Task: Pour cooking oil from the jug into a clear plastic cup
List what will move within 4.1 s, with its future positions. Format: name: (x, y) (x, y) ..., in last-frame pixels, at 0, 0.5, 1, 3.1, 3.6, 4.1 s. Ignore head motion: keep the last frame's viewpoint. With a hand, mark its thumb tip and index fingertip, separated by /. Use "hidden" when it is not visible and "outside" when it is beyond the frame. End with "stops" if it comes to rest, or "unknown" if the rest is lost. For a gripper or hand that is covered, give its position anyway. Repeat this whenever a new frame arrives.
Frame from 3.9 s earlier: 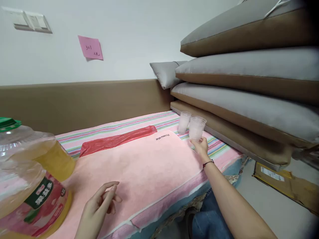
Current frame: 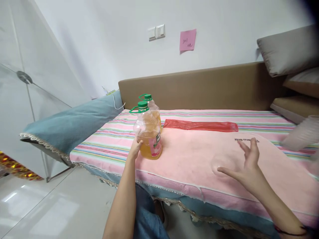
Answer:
green jug cap: (143, 104) (143, 104) (143, 104) (166, 140) hidden hidden
right hand: (218, 166)/(252, 140) (222, 172)/(241, 150) (222, 164)/(245, 140) (162, 142)/(168, 134) (163, 137)/(167, 133) (149, 155)/(160, 134)

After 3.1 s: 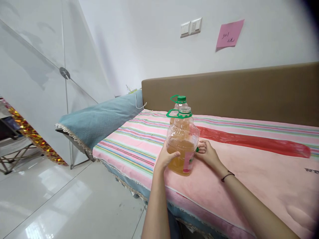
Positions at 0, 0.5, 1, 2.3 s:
clear oil jug with pink label: (181, 146) (182, 146) (183, 145) (197, 152)
left hand: (182, 152)/(175, 135) (182, 152)/(174, 135) (185, 153)/(177, 133) (199, 165)/(182, 134)
right hand: (193, 152)/(199, 143) (197, 147)/(199, 142) (180, 168)/(193, 142) (196, 189)/(203, 154)

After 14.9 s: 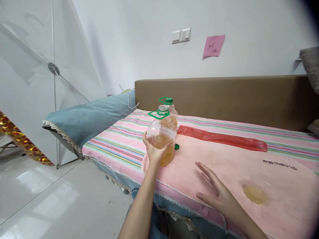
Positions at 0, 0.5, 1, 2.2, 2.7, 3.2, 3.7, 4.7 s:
clear plastic cup: (257, 191) (257, 191) (257, 191) (296, 156) (296, 148) (298, 150) stops
right hand: (197, 189)/(198, 164) (306, 180)/(301, 168) (291, 197)/(280, 185) (310, 215)/(299, 200) (310, 215)/(298, 197) outside outside outside

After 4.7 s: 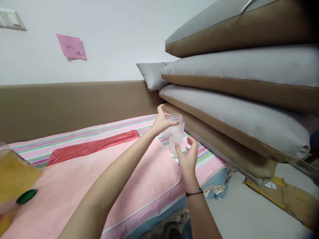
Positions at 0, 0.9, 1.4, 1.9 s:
clear plastic cup: (174, 123) (109, 186) (110, 194) (107, 205)
left hand: (179, 123)/(164, 106) (115, 181)/(104, 159) (121, 199)/(104, 172) (95, 204)/(78, 174)
right hand: (178, 144)/(187, 138) (185, 154)/(193, 150) unknown

